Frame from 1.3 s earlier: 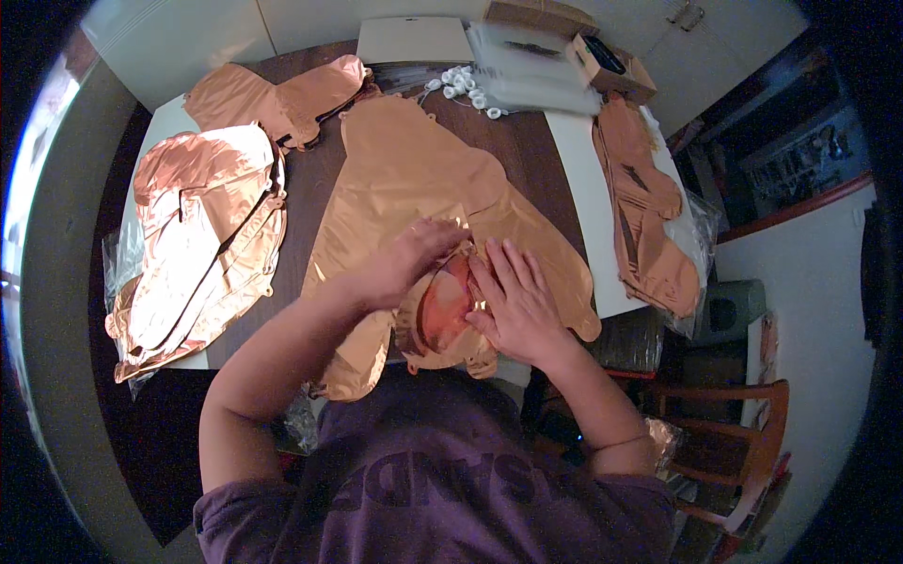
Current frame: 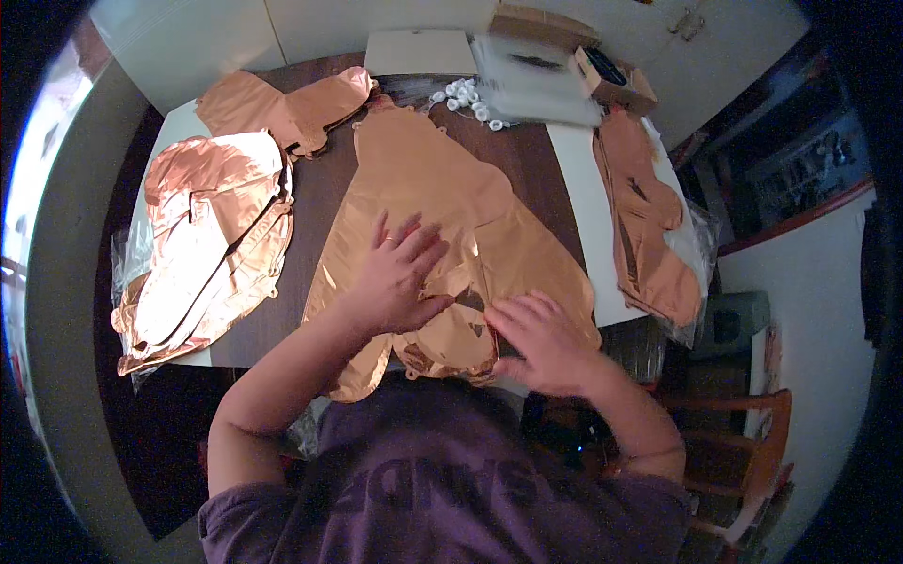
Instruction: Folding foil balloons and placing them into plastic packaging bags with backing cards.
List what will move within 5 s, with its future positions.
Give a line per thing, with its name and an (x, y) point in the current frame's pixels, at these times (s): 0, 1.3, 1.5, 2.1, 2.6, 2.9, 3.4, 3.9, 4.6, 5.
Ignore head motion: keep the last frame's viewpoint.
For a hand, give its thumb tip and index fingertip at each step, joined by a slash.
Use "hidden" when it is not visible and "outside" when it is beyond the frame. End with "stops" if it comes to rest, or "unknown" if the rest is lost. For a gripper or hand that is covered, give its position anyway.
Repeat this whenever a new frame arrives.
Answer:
rose-gold foil balloon: (437, 248) (422, 242) (419, 244) (408, 249) (412, 246) (415, 245) (404, 251) stops
left hand: (446, 299)/(445, 248) (447, 297)/(440, 241) (419, 289)/(406, 228) (380, 290)/(362, 227) (441, 300)/(439, 226) unknown
right hand: (493, 359)/(493, 300) (457, 215)/(449, 176) (463, 216)/(455, 176) (462, 224)/(460, 181) (483, 211)/(490, 171) (559, 285)/(581, 270) (449, 308)/(454, 286) (435, 241)/(451, 196) unknown

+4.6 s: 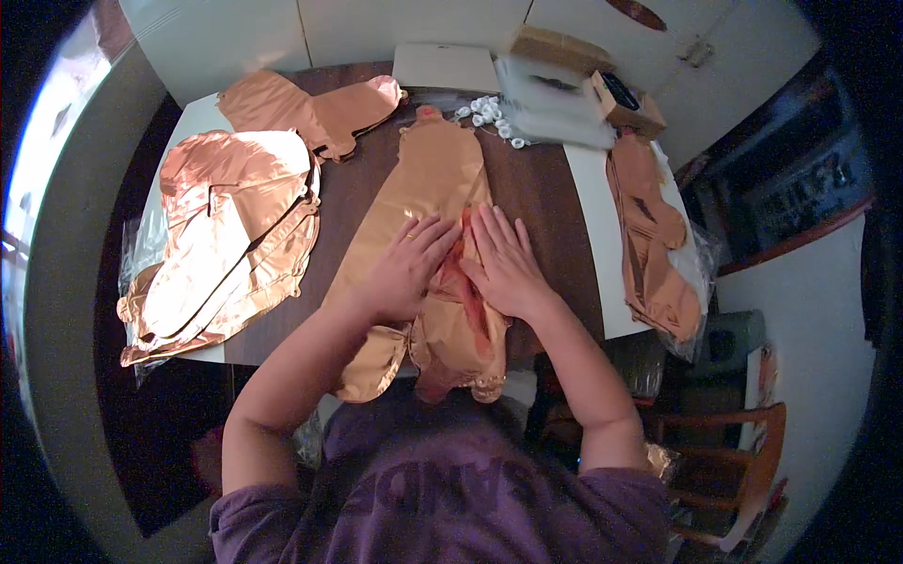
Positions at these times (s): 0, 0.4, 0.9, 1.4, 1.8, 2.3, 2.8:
left hand: (438, 283)/(455, 228) (412, 284)/(424, 238) (450, 264)/(460, 226) (460, 247)/(468, 218) (479, 208)/(479, 186) (473, 202)/(473, 178) (484, 210)/(473, 181)

